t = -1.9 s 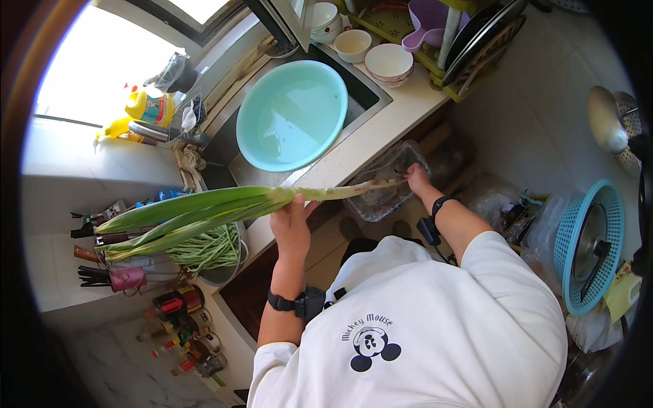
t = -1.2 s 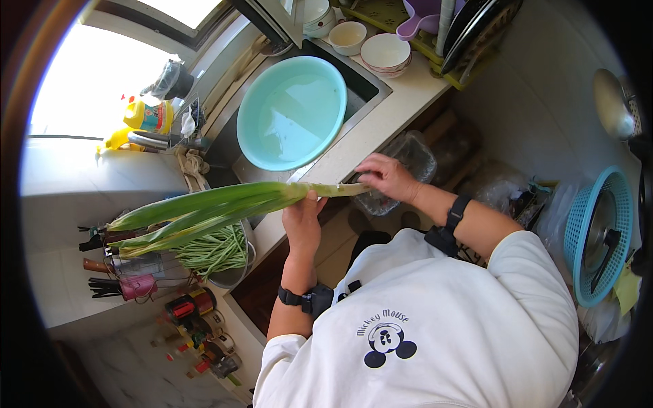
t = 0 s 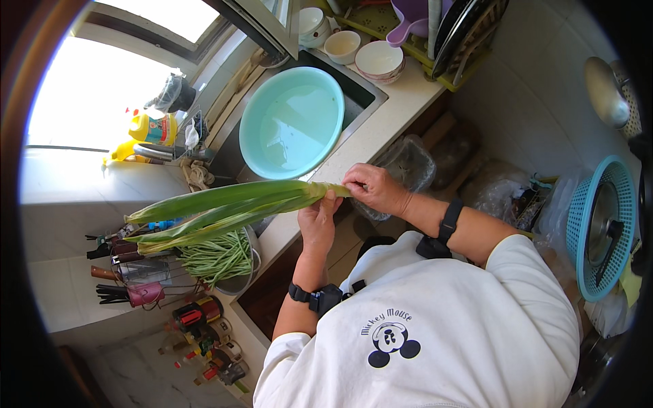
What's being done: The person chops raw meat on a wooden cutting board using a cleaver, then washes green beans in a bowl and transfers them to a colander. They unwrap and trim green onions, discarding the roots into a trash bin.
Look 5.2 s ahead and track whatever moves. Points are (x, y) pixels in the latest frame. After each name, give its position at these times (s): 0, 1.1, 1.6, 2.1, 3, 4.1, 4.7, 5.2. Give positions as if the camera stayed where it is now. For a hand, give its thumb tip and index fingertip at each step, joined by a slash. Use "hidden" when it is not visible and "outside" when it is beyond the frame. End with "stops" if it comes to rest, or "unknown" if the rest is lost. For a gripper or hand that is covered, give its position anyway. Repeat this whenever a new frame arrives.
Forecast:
large green onion: (289, 194) (277, 219) (277, 218) (282, 217) (303, 231) (308, 254) (290, 261) (302, 258)
left hand: (329, 191)/(330, 186) (290, 215)/(292, 204) (303, 213)/(299, 202) (312, 213)/(308, 199) (324, 224)/(316, 212) (302, 260)/(293, 249) (308, 254)/(301, 245) (319, 246)/(314, 242)
right hand: (350, 183)/(347, 179) (407, 163)/(406, 161) (353, 203)/(349, 186) (333, 202)/(334, 198) (370, 170)/(367, 175) (396, 173)/(392, 167) (344, 224)/(337, 213) (350, 206)/(345, 207)

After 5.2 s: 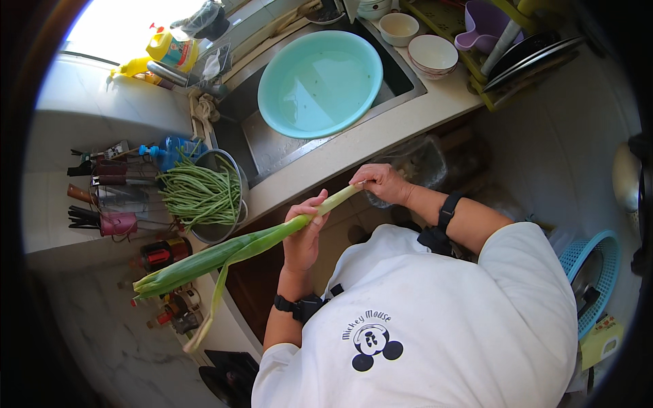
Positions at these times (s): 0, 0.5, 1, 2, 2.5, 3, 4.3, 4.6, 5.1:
large green onion: (296, 224) (300, 222) (306, 232) (303, 240) (295, 244) (289, 243) (290, 247) (290, 242) (296, 241)
left hand: (320, 217)/(316, 211) (325, 213)/(321, 208) (329, 223)/(324, 220) (300, 249)/(293, 249) (287, 253)/(281, 252) (277, 254)/(271, 251) (267, 260)/(263, 256) (268, 255)/(267, 255) (274, 247)/(274, 250)
right hand: (358, 185)/(354, 184) (366, 187)/(360, 183) (376, 162)/(374, 164) (406, 166)/(405, 151) (399, 180)/(395, 178) (418, 164)/(415, 162) (423, 150)/(424, 149) (408, 167)/(404, 158) (378, 190)/(384, 193)

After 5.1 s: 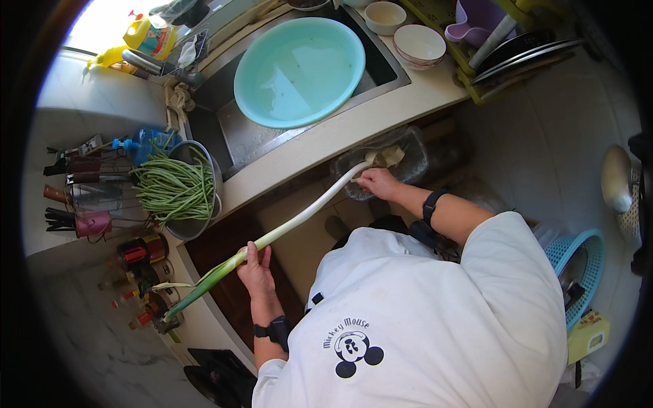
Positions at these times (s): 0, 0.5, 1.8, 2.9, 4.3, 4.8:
large green onion: (272, 236) (272, 243) (285, 246) (274, 244) (305, 236) (308, 226)
green onion root end with peeled skin: hidden hidden (382, 171) (381, 162) (369, 212) (368, 199)
left hand: (250, 243)/(250, 246) (244, 251)/(246, 252) (253, 256)/(260, 258) (254, 248)/(259, 247) (281, 235)/(287, 231) (288, 229)/(290, 227)
right hand: (357, 182)/(363, 186) (396, 156)/(399, 154) (375, 178)/(369, 171) (377, 169)/(374, 161) (375, 224)/(386, 205) (377, 215)/(383, 192)

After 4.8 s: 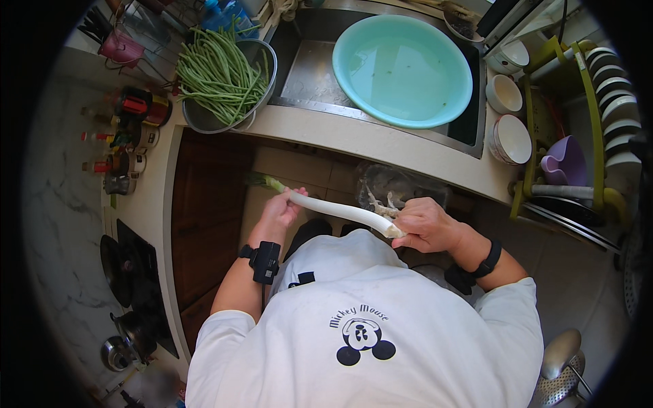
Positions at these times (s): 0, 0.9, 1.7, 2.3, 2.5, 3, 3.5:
large green onion: (314, 204) (325, 199) (299, 208) (259, 223) (232, 231) (204, 215) (211, 143)
green onion root end with peeled skin: (393, 228) (412, 215) (409, 198) (400, 194) (400, 192) hidden hidden
left hand: (288, 188)/(291, 187) (303, 186)/(307, 186) (271, 208)/(273, 206) (253, 221)/(251, 219) (245, 227)/(237, 226) (226, 240)/(219, 233) (218, 204)/(206, 187)
right hand: (391, 248)/(407, 232) (407, 231)/(420, 222) (414, 210)/(410, 197) (401, 211)/(397, 197) (384, 202)/(383, 192) (404, 198)/(404, 192) (286, 187)/(284, 171)

